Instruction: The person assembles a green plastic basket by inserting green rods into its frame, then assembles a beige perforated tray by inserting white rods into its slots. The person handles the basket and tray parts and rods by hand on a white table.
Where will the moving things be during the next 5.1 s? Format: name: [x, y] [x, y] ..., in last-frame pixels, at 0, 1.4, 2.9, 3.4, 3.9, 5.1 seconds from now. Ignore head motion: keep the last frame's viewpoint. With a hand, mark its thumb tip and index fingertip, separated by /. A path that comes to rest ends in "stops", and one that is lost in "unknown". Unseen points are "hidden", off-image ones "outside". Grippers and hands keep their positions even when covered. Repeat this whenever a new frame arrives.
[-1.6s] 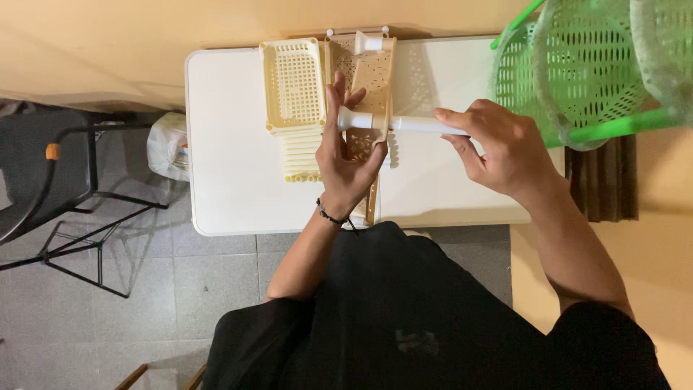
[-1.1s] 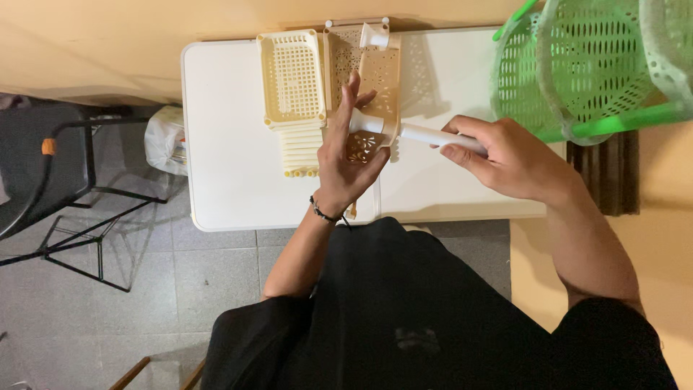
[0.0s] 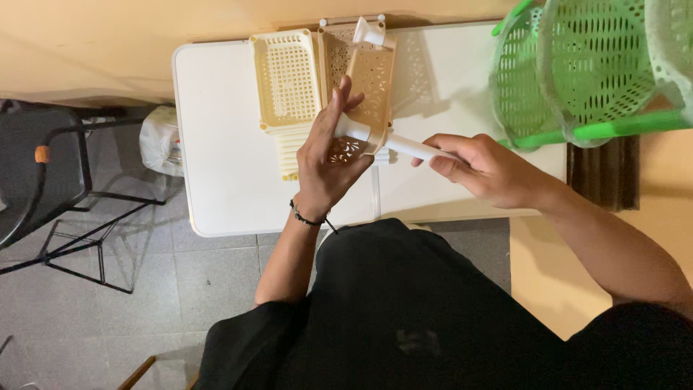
beige perforated tray with white feet: [366, 100] [353, 129] [299, 88] [324, 101] [352, 123] [356, 131]
white plastic rod: [422, 152] [407, 191] [373, 153] [384, 173] [403, 200] [393, 212]
white plastic rod: hidden hidden [376, 161] [453, 109] [423, 115] [417, 125]
left hand: [378, 149]/[340, 86] [357, 139]/[296, 70] [319, 117]/[233, 87] [341, 128]/[276, 83] [371, 147]/[321, 89] [372, 158]/[334, 87]
right hand: [433, 168]/[424, 164] [401, 200]/[404, 185] [384, 172]/[382, 169] [457, 122]/[461, 114] [432, 122]/[439, 104] [420, 133]/[426, 120]

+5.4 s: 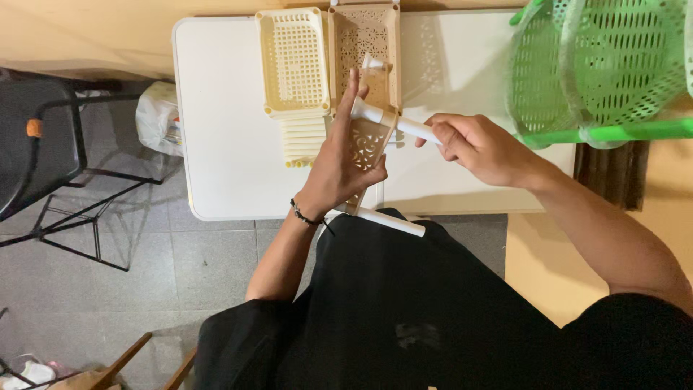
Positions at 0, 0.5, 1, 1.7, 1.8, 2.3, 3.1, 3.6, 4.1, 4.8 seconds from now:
beige perforated tray with white feet: [368, 132] [367, 139] [374, 128] [344, 98] [340, 99] [302, 97] [279, 117] [302, 105] [322, 105] [334, 107]
white plastic rod: [391, 222] [388, 229] [386, 222] [390, 159] [388, 154] [358, 139] [348, 133] [368, 118] [395, 124] [414, 129]
white plastic rod: [428, 133] [421, 138] [428, 150] [408, 190] [401, 195] [333, 198] [336, 197] [360, 184] [385, 194] [397, 204]
white plastic rod: hidden hidden hidden hidden hidden hidden [387, 149] [432, 109] [441, 107] [433, 106]
left hand: [382, 161]/[353, 78] [383, 168]/[355, 79] [385, 175]/[360, 90] [352, 86]/[287, 19] [360, 82]/[290, 12] [288, 102]/[249, 66] [257, 116]/[216, 117] [280, 109]/[242, 109] [294, 107]/[252, 98] [304, 108]/[261, 96]
right hand: [433, 135]/[426, 142] [428, 145]/[430, 145] [429, 141]/[418, 167] [399, 197]/[409, 185] [395, 201]/[403, 187] [413, 138]/[407, 135] [389, 158]/[391, 150] [425, 126]/[423, 127] [419, 120]/[426, 121] [439, 117]/[449, 114]

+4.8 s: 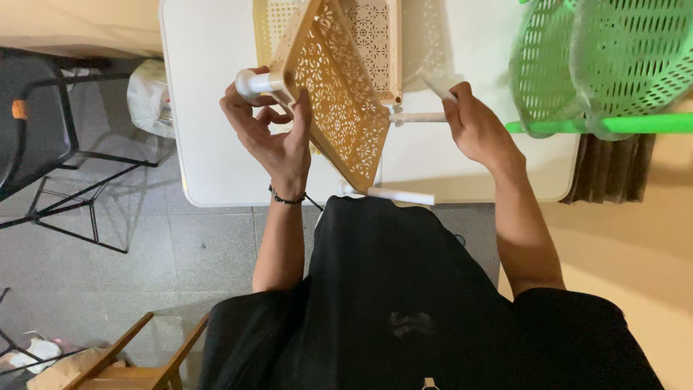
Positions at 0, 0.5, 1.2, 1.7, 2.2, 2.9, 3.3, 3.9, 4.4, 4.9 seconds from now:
beige perforated tray with white feet: [336, 92] [309, 95] [331, 96] [346, 102] [353, 104] [350, 99] [352, 102] [351, 103] [358, 87] [348, 103]
white plastic rod: [420, 117] [371, 118] [374, 139] [380, 147] [386, 155] hidden hidden [368, 162] [377, 103] [387, 40]
white plastic rod: [401, 196] [372, 192] [383, 205] [381, 212] [375, 221] [361, 212] [353, 218] [350, 225] [367, 170] [383, 117]
white plastic rod: [440, 91] [436, 98] [401, 114] [411, 107] [416, 108] [418, 118] [418, 126] [413, 132] [428, 146] [403, 178]
left hand: [303, 93]/[257, 79] [312, 114]/[247, 95] [352, 122]/[312, 93] [364, 124]/[333, 108] [368, 128]/[334, 111] [368, 127]/[342, 101] [368, 132]/[342, 112] [364, 137]/[339, 115] [377, 146]/[347, 130] [353, 115]/[298, 43]
right hand: [445, 103]/[456, 99] [439, 110]/[453, 92] [407, 115]/[414, 102] [405, 120]/[417, 99] [405, 120]/[412, 97] [407, 126]/[414, 109] [413, 132]/[405, 135] [411, 138]/[402, 147] [414, 141]/[409, 171] [394, 192]/[400, 177]

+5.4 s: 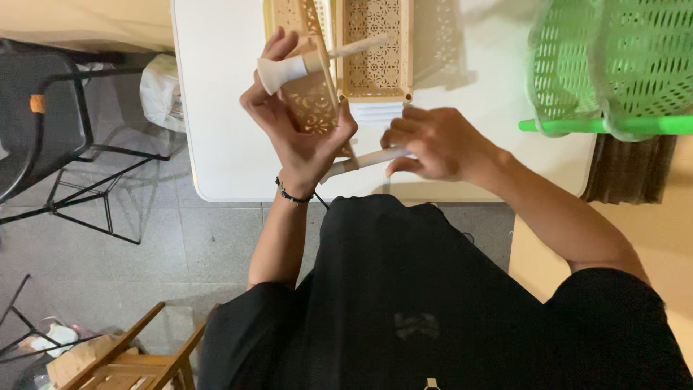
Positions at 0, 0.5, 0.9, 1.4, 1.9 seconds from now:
beige perforated tray with white feet: [309, 76] [259, 73] [270, 77] [295, 80] [352, 106]
white plastic rod: [360, 46] [314, 37] [327, 41] [352, 62] [395, 102]
white plastic rod: [381, 157] [358, 144] [364, 151] [381, 166] [409, 202]
white plastic rod: hidden [377, 127] [385, 135] [441, 112] [452, 107]
left hand: [347, 98]/[278, 71] [290, 112]/[218, 107] [300, 116]/[229, 110] [325, 123]/[261, 104] [380, 145]/[332, 109]
right hand: [386, 163]/[392, 143] [387, 129]/[384, 125] [392, 142]/[389, 133] [437, 121]/[444, 112] [449, 122]/[464, 103]

